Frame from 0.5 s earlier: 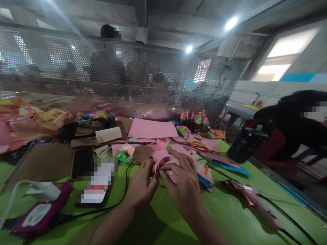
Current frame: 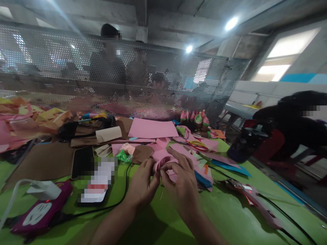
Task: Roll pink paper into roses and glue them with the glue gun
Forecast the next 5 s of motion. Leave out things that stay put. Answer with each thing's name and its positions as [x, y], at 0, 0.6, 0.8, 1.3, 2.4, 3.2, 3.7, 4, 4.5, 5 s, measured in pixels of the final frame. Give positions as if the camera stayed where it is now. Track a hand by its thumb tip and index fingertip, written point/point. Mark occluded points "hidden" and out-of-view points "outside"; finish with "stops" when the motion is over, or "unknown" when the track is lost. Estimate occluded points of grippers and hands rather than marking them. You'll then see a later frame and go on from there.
pink paper rose in brown paper cone: [161, 165] [161, 165] [160, 165] [158, 165] [156, 166] [154, 166] [154, 165] [153, 164] [151, 163] [150, 161]
left hand: [160, 168]/[160, 171] [160, 167]/[162, 169] [159, 165]/[163, 167] [156, 168]/[162, 173] [151, 167]/[159, 162] [148, 162]/[153, 154] [150, 161]/[155, 154] [149, 161]/[156, 155] [152, 163]/[155, 157] [160, 172]/[156, 153]
right hand: [165, 168]/[163, 172] [165, 168]/[163, 172] [165, 169]/[162, 173] [162, 171]/[157, 174] [163, 171]/[160, 176] [165, 169]/[163, 170] [165, 171]/[160, 169] [165, 171]/[160, 169] [168, 168]/[164, 166] [170, 168]/[165, 165]

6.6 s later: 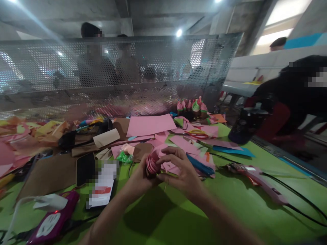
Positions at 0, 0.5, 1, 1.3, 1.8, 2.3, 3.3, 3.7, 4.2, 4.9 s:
pink paper rose in brown paper cone: [153, 165] [153, 167] [159, 160] [160, 159] [154, 157] [150, 160] [149, 156] [150, 153] [151, 155] [153, 155]
pink hot glue gun: [252, 175] [252, 175] [252, 175] [252, 175] [252, 175] [256, 178] [224, 155] [189, 153] [183, 154] [181, 158]
left hand: [165, 177]/[159, 156] [163, 181]/[160, 155] [158, 171]/[160, 157] [158, 169]/[161, 158] [152, 158]/[158, 160] [149, 158]/[152, 161] [147, 154]/[153, 155] [146, 154]/[154, 156] [149, 155]/[157, 158] [149, 156]/[156, 160]
right hand: [160, 173]/[159, 164] [157, 175]/[158, 168] [161, 167]/[164, 160] [162, 165]/[165, 159] [165, 161]/[166, 152] [246, 172]/[246, 167] [218, 171]/[212, 166] [184, 159]/[182, 167] [176, 161]/[181, 171] [176, 163]/[171, 165]

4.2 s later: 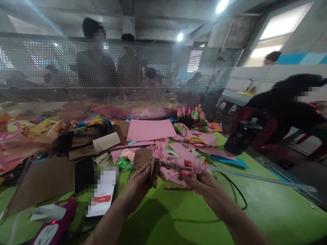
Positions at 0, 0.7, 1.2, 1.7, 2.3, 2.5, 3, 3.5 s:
pink hot glue gun: [185, 165] [185, 169] [184, 170] [185, 167] [193, 171] [207, 170] [232, 176] [233, 174]
left hand: [153, 166]/[160, 169] [153, 167]/[159, 170] [153, 167]/[158, 170] [152, 167]/[159, 170] [152, 165]/[158, 167] [152, 166]/[156, 167] [151, 163]/[153, 166] [147, 166]/[152, 165]
right hand: [181, 175]/[184, 183] [181, 177]/[174, 177] [180, 178]/[175, 179] [181, 178]/[176, 180] [189, 180]/[182, 179] [206, 177]/[199, 179] [226, 180]/[220, 183] [227, 176]/[221, 178]

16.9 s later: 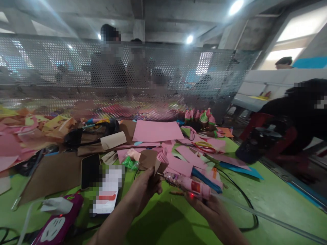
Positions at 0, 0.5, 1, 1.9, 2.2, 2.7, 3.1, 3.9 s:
left hand: [156, 166]/[157, 175] [157, 166]/[161, 174] [156, 164]/[160, 169] stops
right hand: [186, 192]/[176, 183] [187, 193]/[177, 184] [184, 195]/[177, 192] [185, 195]/[178, 188] [185, 194]/[177, 185] [186, 197]/[179, 190] [186, 198]/[178, 188] [185, 197]/[177, 191]

